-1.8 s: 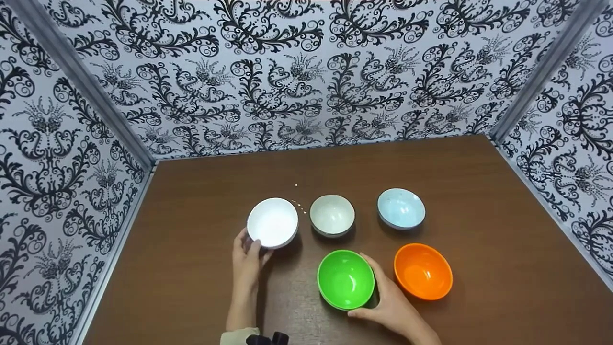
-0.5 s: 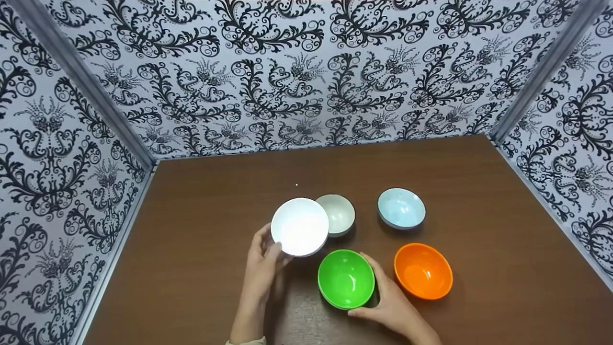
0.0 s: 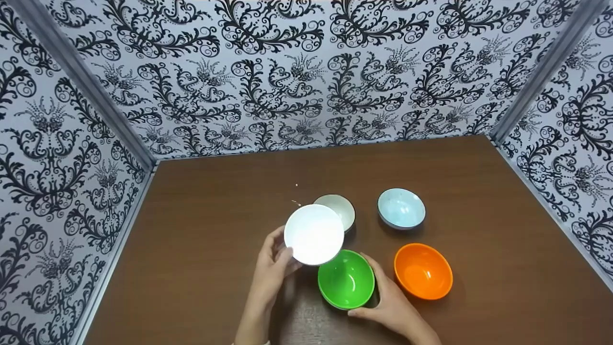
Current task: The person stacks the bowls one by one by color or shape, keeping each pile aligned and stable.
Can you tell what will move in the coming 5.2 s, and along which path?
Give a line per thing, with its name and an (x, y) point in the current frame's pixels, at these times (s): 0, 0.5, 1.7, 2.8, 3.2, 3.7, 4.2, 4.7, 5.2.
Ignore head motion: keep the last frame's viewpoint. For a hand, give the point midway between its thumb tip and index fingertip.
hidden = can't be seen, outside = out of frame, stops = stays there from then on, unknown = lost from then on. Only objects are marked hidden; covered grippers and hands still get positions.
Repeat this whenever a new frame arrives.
white bowl: (314, 235) (328, 242) (346, 260) (351, 272) stops
left hand: (292, 241) (305, 245) (323, 254) (328, 262) (330, 262) (328, 261) stops

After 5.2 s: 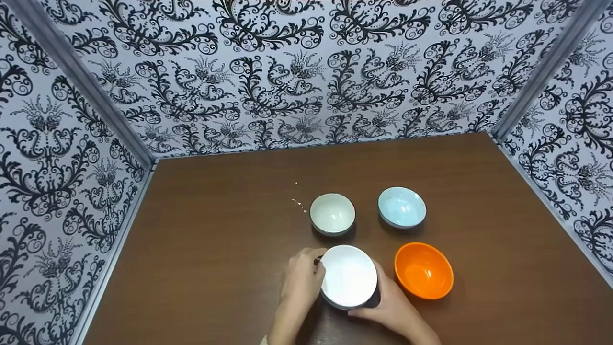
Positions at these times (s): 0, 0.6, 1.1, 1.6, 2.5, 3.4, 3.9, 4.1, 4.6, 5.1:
left hand: (324, 259) (324, 259) (325, 259) (325, 259) (325, 259) (321, 257) (311, 251) (310, 248) (307, 239) (306, 237)

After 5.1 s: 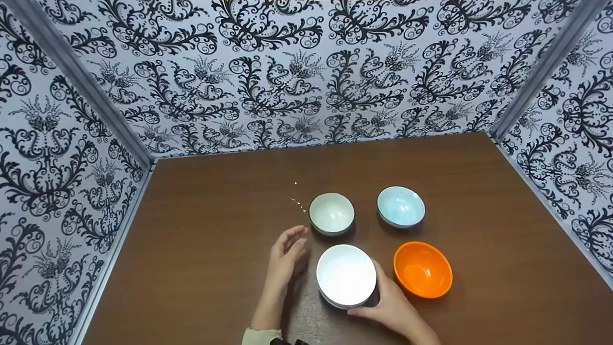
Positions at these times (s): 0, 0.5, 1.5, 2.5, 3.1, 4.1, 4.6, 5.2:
left hand: (306, 236) (306, 238) (309, 234) (312, 225) (314, 222) stops

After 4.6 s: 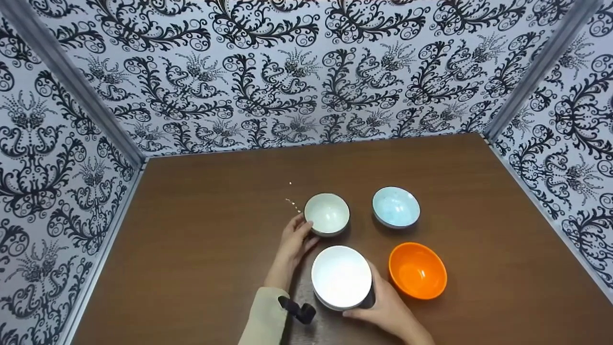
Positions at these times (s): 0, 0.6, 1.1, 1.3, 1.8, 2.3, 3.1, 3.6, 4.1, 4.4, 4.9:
cream bowl with dark rim: (327, 214) (327, 214) (322, 215) (320, 216) (315, 217) (314, 216) (318, 216) (322, 218) (327, 225) (331, 230) (336, 239)
left hand: (311, 221) (309, 221) (305, 223) (303, 225) (299, 226) (294, 224) (297, 223) (301, 223) (304, 226) (309, 228) (313, 233)

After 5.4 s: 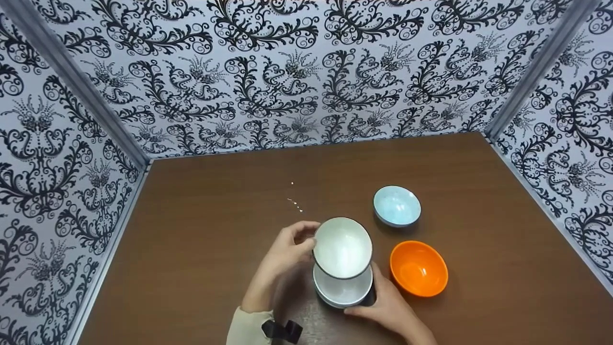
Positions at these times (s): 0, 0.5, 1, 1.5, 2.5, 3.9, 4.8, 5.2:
cream bowl with dark rim: (342, 248) (344, 261) (345, 270) stops
left hand: (320, 237) (326, 244) (330, 249) (331, 249) (332, 245) (331, 246) (332, 243) (325, 239)

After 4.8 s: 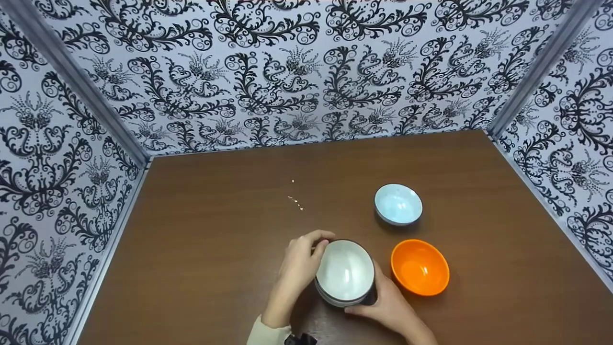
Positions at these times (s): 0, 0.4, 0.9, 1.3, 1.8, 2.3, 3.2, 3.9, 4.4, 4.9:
left hand: (333, 241) (326, 237) (324, 241) (326, 242) (319, 248) (318, 253) (319, 261) stops

